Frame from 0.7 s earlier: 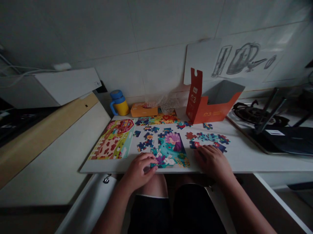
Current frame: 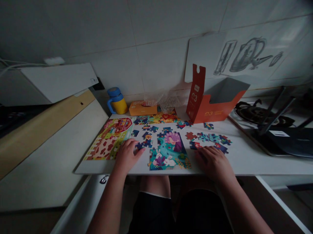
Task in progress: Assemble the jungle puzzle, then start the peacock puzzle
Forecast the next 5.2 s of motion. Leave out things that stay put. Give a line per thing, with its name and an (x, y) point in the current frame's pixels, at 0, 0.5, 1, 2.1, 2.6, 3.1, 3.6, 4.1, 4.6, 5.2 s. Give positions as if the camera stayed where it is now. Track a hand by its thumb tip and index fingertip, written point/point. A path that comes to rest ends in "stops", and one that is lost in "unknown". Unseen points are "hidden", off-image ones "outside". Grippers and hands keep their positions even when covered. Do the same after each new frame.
left hand: (143, 148)/(140, 143) (143, 148)/(139, 144) (143, 148)/(140, 144) (143, 148)/(140, 143) (143, 148)/(140, 144) (143, 148)/(141, 144) (150, 145)/(155, 143) (141, 135)/(143, 137) (148, 129)/(144, 128) (148, 137)/(146, 133)
right hand: (196, 153)/(196, 154) (197, 149)/(198, 147) stops

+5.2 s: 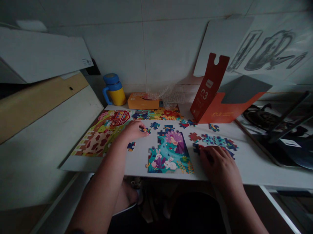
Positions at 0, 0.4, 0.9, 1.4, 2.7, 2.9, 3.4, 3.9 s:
navy and orange puzzle piece: (145, 129) (149, 135) (150, 134) (150, 133) (152, 135) stops
left hand: (147, 134)/(145, 130) (150, 141)/(150, 137) (151, 139)/(150, 131) (152, 140)/(150, 132) (157, 137)/(158, 137) (154, 132)/(156, 130) (153, 129)/(155, 129) (147, 126)/(147, 125)

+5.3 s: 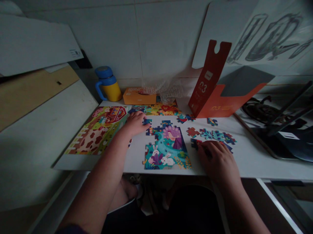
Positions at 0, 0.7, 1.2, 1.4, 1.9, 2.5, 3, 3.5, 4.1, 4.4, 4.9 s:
left hand: (149, 125)/(146, 120) (144, 121)/(143, 115) (145, 120)/(146, 118) (145, 119)/(147, 119) (145, 120)/(148, 118) (149, 123)/(150, 123) (148, 122)/(152, 123) (148, 122)/(152, 122) (145, 121)/(149, 121) (147, 120)/(145, 118) (150, 123)/(151, 119)

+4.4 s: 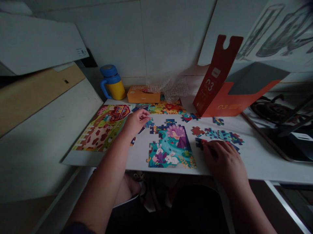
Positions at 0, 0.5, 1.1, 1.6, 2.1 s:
teal and blue puzzle piece: (150, 123) (155, 123) (162, 122) (162, 123) (159, 121)
left hand: (151, 118)/(149, 116) (154, 121)/(156, 118) (163, 119)/(164, 118) (162, 119)/(165, 119) (160, 118)/(161, 117)

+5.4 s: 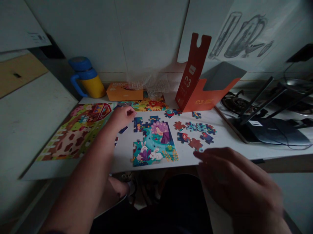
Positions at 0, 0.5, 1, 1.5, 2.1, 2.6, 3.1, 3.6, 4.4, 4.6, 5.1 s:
dark blue corner puzzle piece: (114, 122) (114, 122) (114, 122) (114, 122) (114, 122) (117, 112) (131, 110) (146, 117) (162, 116) stops
left hand: (136, 114)/(135, 115) (114, 102)/(115, 106) (115, 108)/(113, 114) (114, 126)/(113, 120) (114, 127)/(112, 119) (119, 114)/(112, 112) (132, 111)/(127, 109) (146, 116)/(141, 115) (136, 108)/(133, 109) (119, 101)/(117, 103) (120, 102)/(118, 105)
right hand: (200, 168)/(195, 159) (195, 138)/(194, 137) (183, 145)/(182, 143) (183, 143)/(183, 142) (183, 142)/(183, 142) (182, 142)/(182, 142) (164, 116)/(163, 118) (158, 117)/(156, 114) (164, 114)/(162, 113) (166, 115)/(163, 113) (166, 116)/(161, 114)

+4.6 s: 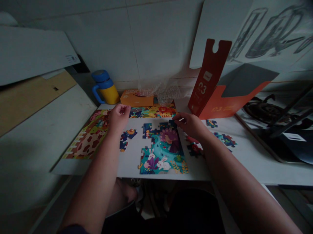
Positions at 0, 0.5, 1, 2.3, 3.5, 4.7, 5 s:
blue multicolored puzzle piece: (212, 124) (212, 124) (212, 124) hidden (212, 124) (152, 124) (151, 124)
left hand: (130, 107)/(129, 109) (131, 108)/(130, 111) (131, 109)/(129, 111) (134, 111)/(132, 114) (134, 112)/(133, 115) (146, 125)/(146, 126) (146, 125)/(146, 126)
right hand: (176, 122)/(173, 120) (176, 123)/(171, 120) (174, 126)/(170, 123) (205, 119)/(213, 122) (208, 123)/(215, 125) (156, 123)/(155, 121) (156, 124)/(155, 121)

